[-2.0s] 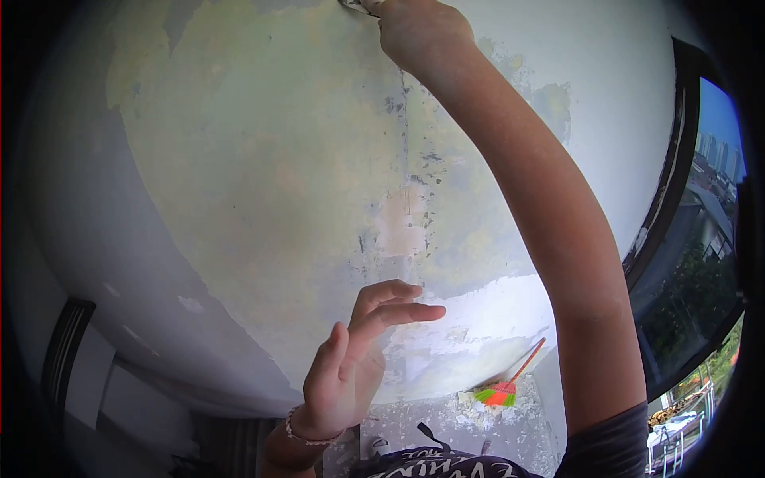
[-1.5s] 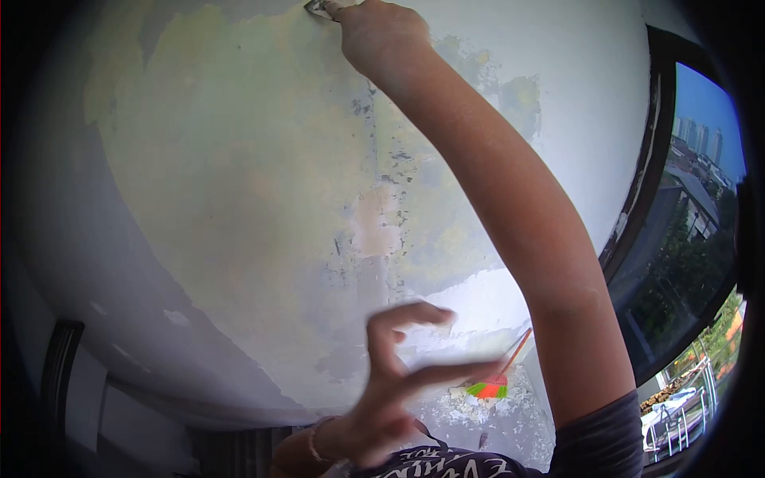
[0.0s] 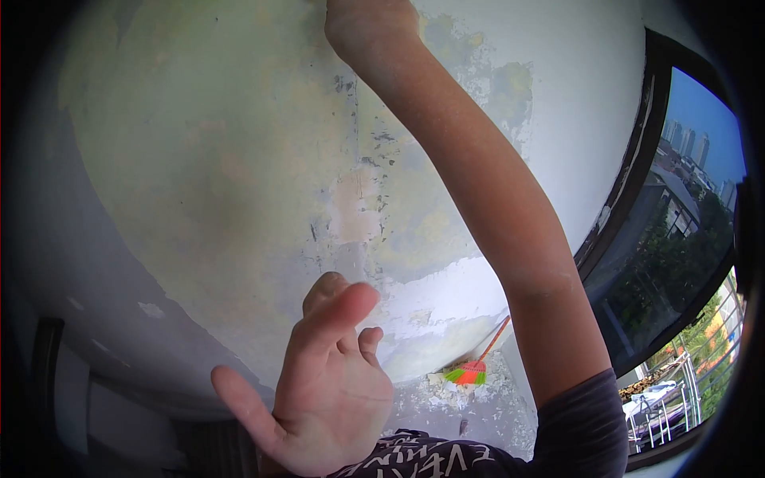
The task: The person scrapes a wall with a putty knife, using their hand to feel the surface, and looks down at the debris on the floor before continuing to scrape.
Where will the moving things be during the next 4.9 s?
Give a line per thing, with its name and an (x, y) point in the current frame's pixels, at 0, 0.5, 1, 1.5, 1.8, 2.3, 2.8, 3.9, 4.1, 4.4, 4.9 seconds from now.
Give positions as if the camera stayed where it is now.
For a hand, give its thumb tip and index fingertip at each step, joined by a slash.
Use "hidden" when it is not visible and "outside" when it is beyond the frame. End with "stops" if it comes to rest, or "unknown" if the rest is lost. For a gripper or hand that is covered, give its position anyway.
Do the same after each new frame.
left hand: (209, 387)/(309, 282) (184, 477)/outside outside outside outside (178, 473)/outside (158, 469)/outside (191, 453)/outside (213, 463)/outside (200, 445)/outside (195, 454)/outside
right hand: (351, 8)/outside (346, 8)/outside (343, 11)/outside (346, 31)/outside (346, 33)/outside (346, 10)/outside (346, 19)/outside stops

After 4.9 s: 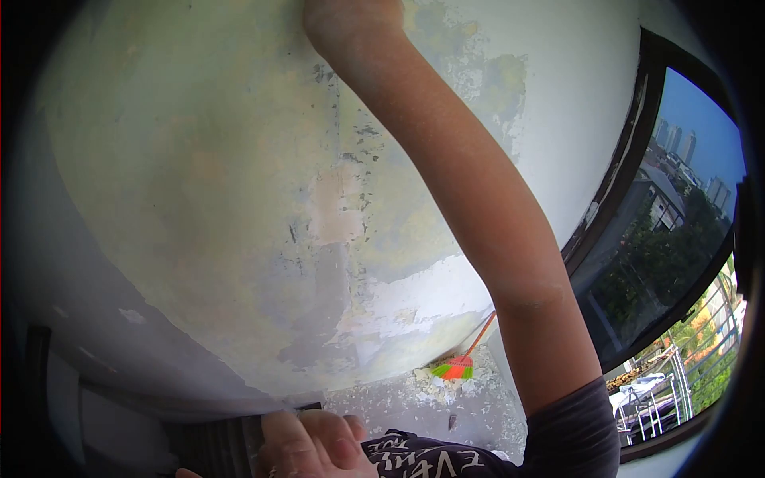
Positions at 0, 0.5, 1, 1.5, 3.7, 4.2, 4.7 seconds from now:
right hand: outside (330, 20)/outside (329, 10)/outside (328, 6)/outside unknown

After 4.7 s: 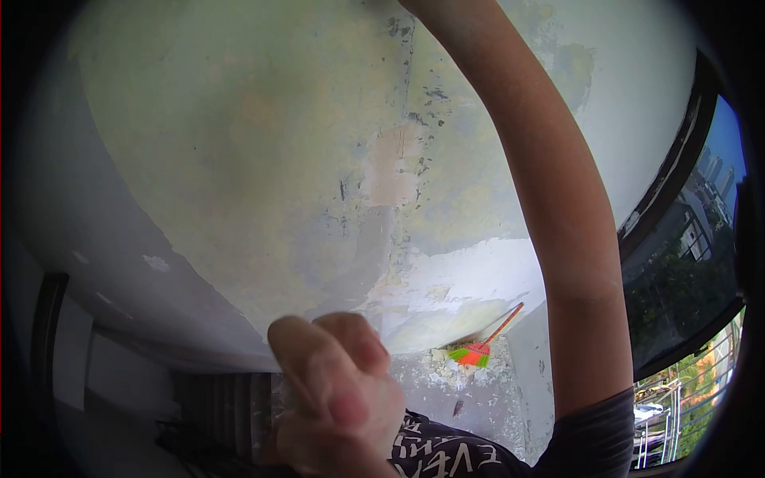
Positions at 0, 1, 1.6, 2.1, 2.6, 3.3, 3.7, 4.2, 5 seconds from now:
left hand: outside/(391, 474) (432, 399)/(380, 374) outside unknown

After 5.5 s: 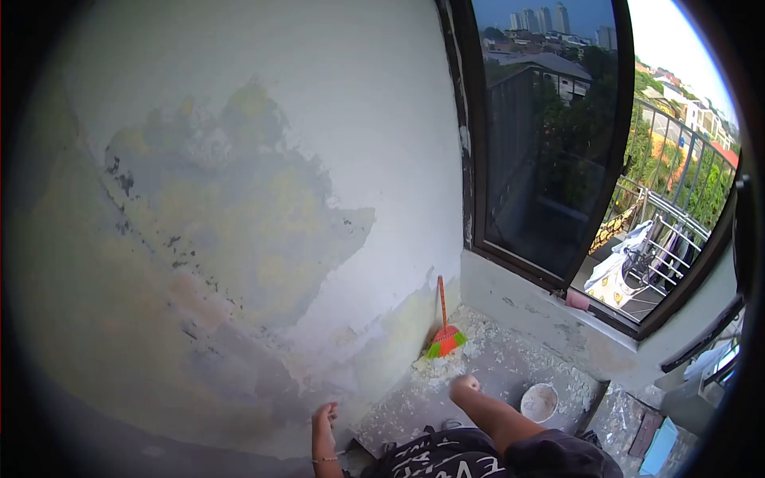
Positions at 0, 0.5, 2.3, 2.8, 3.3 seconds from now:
left hand: (326, 406)/(334, 405) (325, 376)/(330, 374) (111, 335)/(106, 323) (97, 407)/(72, 385) unknown
right hand: (453, 395)/(454, 391) (522, 422)/(524, 424) (428, 381)/(432, 365) (444, 394)/(447, 374) unknown

